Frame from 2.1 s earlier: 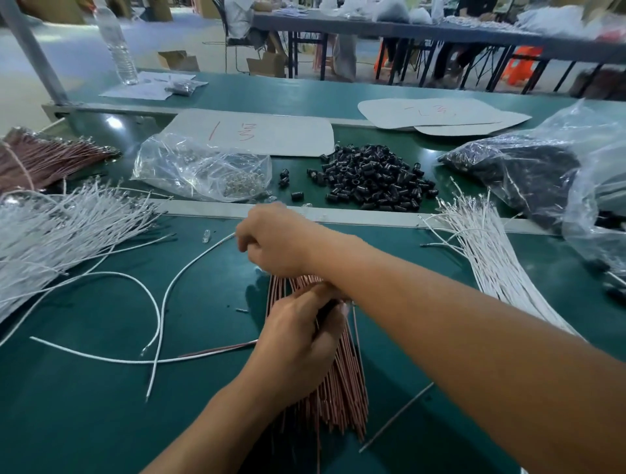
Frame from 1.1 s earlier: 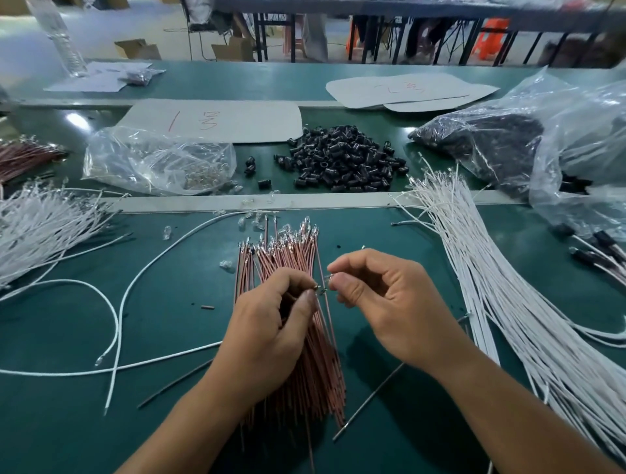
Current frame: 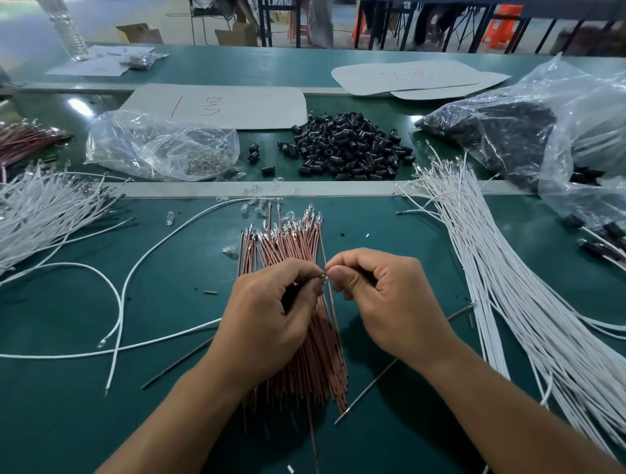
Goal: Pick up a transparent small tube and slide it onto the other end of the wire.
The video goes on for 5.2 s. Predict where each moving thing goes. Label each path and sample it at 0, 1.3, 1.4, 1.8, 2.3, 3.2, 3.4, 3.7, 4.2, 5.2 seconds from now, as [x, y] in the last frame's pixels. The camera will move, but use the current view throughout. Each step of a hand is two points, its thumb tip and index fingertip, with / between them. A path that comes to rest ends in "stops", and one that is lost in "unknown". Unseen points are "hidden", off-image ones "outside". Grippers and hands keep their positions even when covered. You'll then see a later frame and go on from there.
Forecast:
white wire: [147, 342] [143, 354] [143, 353] [138, 354] [117, 357] [140, 334] [138, 335] [135, 335] [141, 334] [138, 341]
brown wire: [186, 358] hidden hidden hidden [213, 389] hidden hidden hidden hidden hidden
black rubber sleeve: [291, 295] [306, 290] [307, 290] [305, 297] [292, 314] [316, 278] [317, 280] [319, 282] [319, 278] [315, 286]
small transparent tube: [327, 277] [313, 251] [314, 250] [318, 256] [323, 262] [333, 272] [333, 274] [338, 274] [329, 273] [332, 277]
left hand: [321, 281]/[326, 280] [314, 266]/[313, 260] [314, 266]/[311, 260] [321, 275]/[312, 273] [319, 299]/[315, 273] [317, 286]/[321, 287] [312, 287]/[317, 297] [314, 291]/[327, 285] [308, 283]/[322, 284] [306, 285]/[312, 305]
right hand: [329, 268]/[325, 274] [316, 270]/[315, 271] [314, 272]/[316, 272] [315, 278]/[316, 276] [318, 291]/[311, 284] [333, 277]/[328, 274] [330, 277]/[327, 275] [332, 279]/[327, 273] [332, 275]/[322, 257] [333, 275]/[326, 276]

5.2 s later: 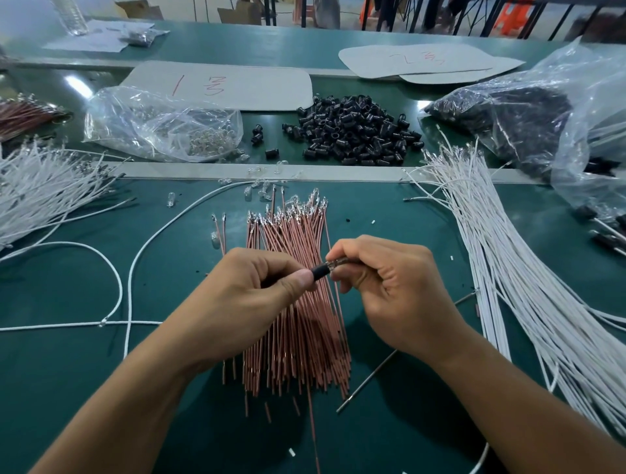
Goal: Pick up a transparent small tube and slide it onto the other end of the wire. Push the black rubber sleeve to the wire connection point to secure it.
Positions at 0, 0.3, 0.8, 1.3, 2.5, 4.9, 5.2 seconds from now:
white wire: [137, 323] [128, 329] [161, 310] [157, 314] [152, 316] outside outside
brown wire: hidden hidden [288, 274] [322, 251] hidden outside hidden
black rubber sleeve: [320, 272] [325, 266] [326, 262] [306, 257] [323, 262] outside outside
small transparent tube: [336, 263] [340, 257] [341, 257] [343, 248] hidden hidden hidden
left hand: [310, 270]/[316, 290] [313, 273]/[325, 278] [324, 270]/[320, 276] [317, 266]/[319, 258] [313, 265]/[327, 270] [312, 256]/[308, 277] [318, 264]/[305, 286]
right hand: [338, 261]/[331, 261] [337, 260]/[327, 257] [340, 257]/[332, 258] [347, 251]/[338, 245] [332, 263]/[321, 246] unknown

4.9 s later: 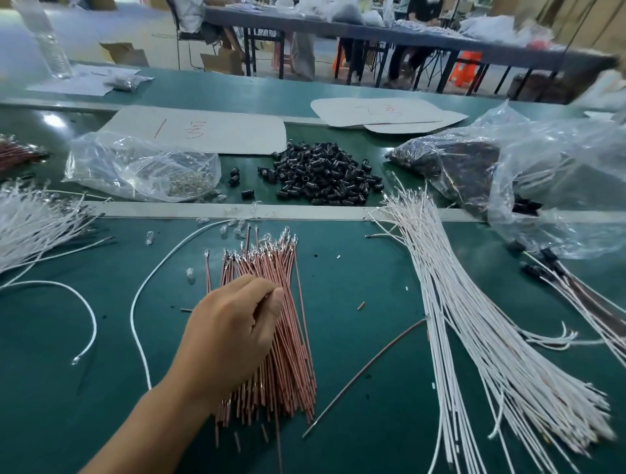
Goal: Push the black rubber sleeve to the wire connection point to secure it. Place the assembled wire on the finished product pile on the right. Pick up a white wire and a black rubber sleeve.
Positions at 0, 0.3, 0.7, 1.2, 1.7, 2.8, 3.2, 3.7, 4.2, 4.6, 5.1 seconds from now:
white wire: [587, 308] [576, 299] [569, 280] hidden hidden hidden hidden hidden hidden hidden hidden
black rubber sleeve: [533, 271] [545, 252] [544, 252] hidden hidden hidden hidden hidden hidden hidden hidden
white wire: hidden hidden hidden hidden [428, 256] [330, 306] [348, 342] [359, 327] [339, 261] [335, 273] [331, 282]
black rubber sleeve: hidden hidden hidden hidden hidden [305, 217] [291, 304] [291, 291] [292, 278] [287, 274] [294, 278]
left hand: [281, 289]/[277, 308] [286, 297]/[274, 317] [290, 296]/[280, 315] [295, 298]/[289, 315] [294, 296]/[286, 316] [278, 278]/[285, 275] [280, 288]/[278, 263] [297, 295]/[304, 283] [292, 290]/[293, 271] [281, 281]/[282, 263] [289, 285]/[293, 274]

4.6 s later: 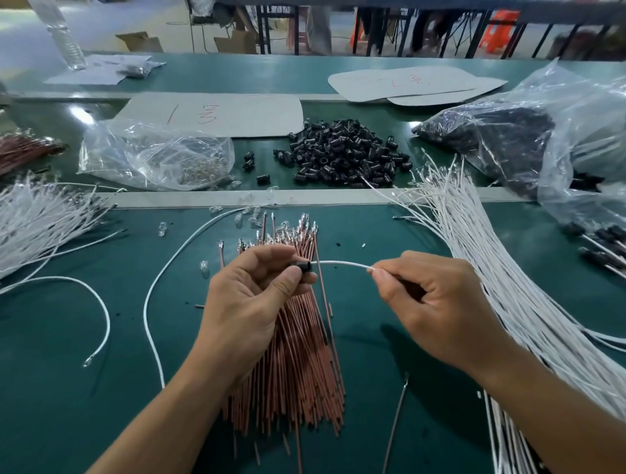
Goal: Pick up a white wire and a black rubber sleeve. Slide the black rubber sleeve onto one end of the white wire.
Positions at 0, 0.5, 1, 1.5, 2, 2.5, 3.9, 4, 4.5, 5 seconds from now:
white wire: [357, 265] [352, 275] [373, 311] [331, 282] [304, 240] [322, 254] [212, 323] [212, 326] [328, 271] [327, 278]
black rubber sleeve: [302, 267] [311, 271] [344, 303] [359, 284] [279, 258] [293, 267] [337, 299] [342, 299] [385, 261] [299, 284]
brown wire: [392, 435] [392, 435] [392, 435] [392, 435] [385, 328] [380, 248] [357, 296] [359, 297] [317, 260] [169, 381]
left hand: [296, 275]/[296, 255] [305, 280]/[309, 267] [337, 299]/[332, 304] [293, 265]/[277, 234] [282, 267]/[286, 254] [296, 277]/[300, 265] [342, 304]/[327, 287] [343, 303]/[324, 298] [262, 263]/[244, 272] [310, 285]/[313, 271]
right hand: [379, 268]/[381, 289] [371, 276]/[368, 294] [336, 313]/[326, 284] [362, 278]/[356, 260] [357, 465]/[346, 473] [405, 264]/[390, 262] [351, 296]/[340, 278] [351, 304]/[336, 286] [385, 263]/[379, 253] [366, 297]/[360, 266]

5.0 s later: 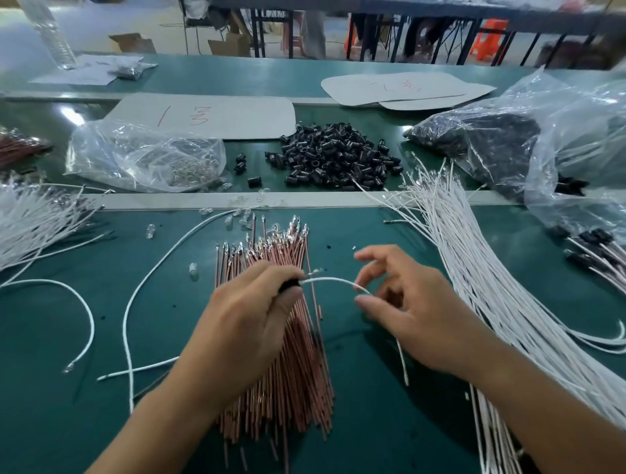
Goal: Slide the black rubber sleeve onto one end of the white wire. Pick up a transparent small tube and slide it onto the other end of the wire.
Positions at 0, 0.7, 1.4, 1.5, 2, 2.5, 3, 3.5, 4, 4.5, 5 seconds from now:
white wire: [318, 280] [327, 291] [152, 368] [139, 366] [116, 379] [110, 378] [114, 379] [135, 374] [137, 372] [137, 369] [142, 375]
brown wire: [155, 384] [158, 361] [185, 350] [175, 355] [165, 372] [165, 371] [162, 369] [165, 366] [166, 366] [169, 361] [170, 370]
small transparent tube: [193, 271] [193, 271] [193, 271] [193, 271] [193, 271] [253, 271] [326, 270] [314, 288] [317, 294] [315, 294] [313, 286]
left hand: [300, 286]/[304, 273] [304, 289]/[309, 282] [329, 300]/[333, 295] [320, 284]/[325, 278] [307, 291]/[309, 295] [296, 291]/[294, 299] [298, 280]/[299, 292] [306, 286]/[310, 289] [310, 294]/[317, 293] [311, 298]/[317, 296] [309, 287]/[312, 294]
right hand: [357, 298]/[350, 267] [372, 298]/[365, 292] [345, 299]/[350, 286] [345, 296]/[349, 280] [282, 217]/[286, 218] [193, 258]/[179, 269] [332, 272]/[323, 268] [319, 290]/[315, 283] [322, 294]/[318, 286] [317, 295]/[312, 288] [328, 279]/[318, 254]

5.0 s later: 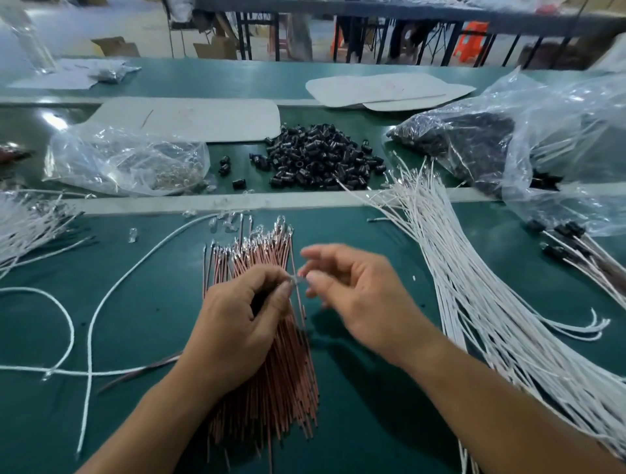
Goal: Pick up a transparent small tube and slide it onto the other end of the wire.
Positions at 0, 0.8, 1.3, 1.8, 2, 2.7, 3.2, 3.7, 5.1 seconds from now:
white wire: [122, 372] [118, 373] [112, 370] [101, 374] [101, 379] [97, 373] [112, 382] [88, 378] [105, 366]
black rubber sleeve: hidden [269, 303] [272, 301] [271, 316] [270, 321] [265, 324] hidden hidden [288, 283]
brown wire: [152, 367] [255, 332] [256, 339] [247, 364] [242, 370] [239, 372] [228, 383] [218, 393] [142, 358]
small transparent tube: [294, 280] [289, 255] [290, 255] [293, 262] [291, 266] [291, 274] [297, 283] [295, 288] [303, 279]
left hand: [292, 281]/[294, 288] [286, 275]/[293, 272] [299, 276]/[291, 271] [290, 282]/[292, 272] [287, 285]/[292, 275] [280, 285]/[287, 286] [288, 287]/[294, 293] stops
right hand: [311, 273]/[300, 249] [301, 274]/[301, 254] [304, 268]/[297, 269] [296, 279]/[290, 281] [295, 282]/[291, 285] [292, 290]/[287, 291] [291, 295]/[290, 301] [288, 300]/[288, 271] [305, 274]/[299, 274]

